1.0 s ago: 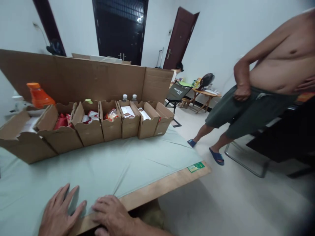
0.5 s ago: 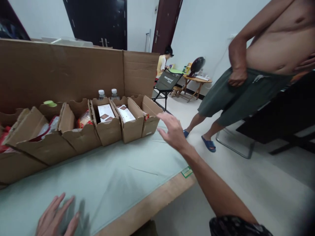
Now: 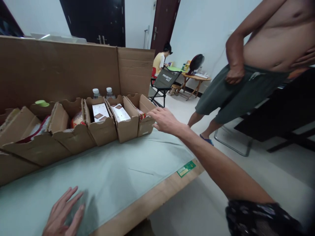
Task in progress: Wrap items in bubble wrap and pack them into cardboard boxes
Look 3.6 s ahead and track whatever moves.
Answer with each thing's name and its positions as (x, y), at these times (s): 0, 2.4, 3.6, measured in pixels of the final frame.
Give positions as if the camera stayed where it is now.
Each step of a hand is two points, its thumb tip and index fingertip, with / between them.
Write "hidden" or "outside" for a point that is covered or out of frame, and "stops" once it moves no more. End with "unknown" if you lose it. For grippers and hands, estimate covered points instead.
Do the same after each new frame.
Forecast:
open cardboard box with red snack packets: (144, 116) (91, 154) (83, 156)
clear bubble wrap sheet: hidden (62, 159) outside
left hand: (81, 207)/(83, 195) (77, 182)/(75, 182) outside/(44, 234)
right hand: (153, 123)/(149, 117) (73, 150)/(75, 153) outside/(86, 185)

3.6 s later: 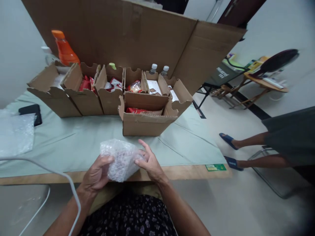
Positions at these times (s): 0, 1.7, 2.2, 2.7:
open cardboard box with red snack packets: (146, 117) (149, 117) (186, 131) (183, 136)
clear bubble wrap sheet: (121, 159) (107, 152) (112, 152) (120, 152)
left hand: (118, 155)/(121, 152) (87, 145)/(82, 144) unknown
right hand: (133, 162)/(139, 139) (173, 121)/(170, 125) (218, 143)/(211, 142) unknown

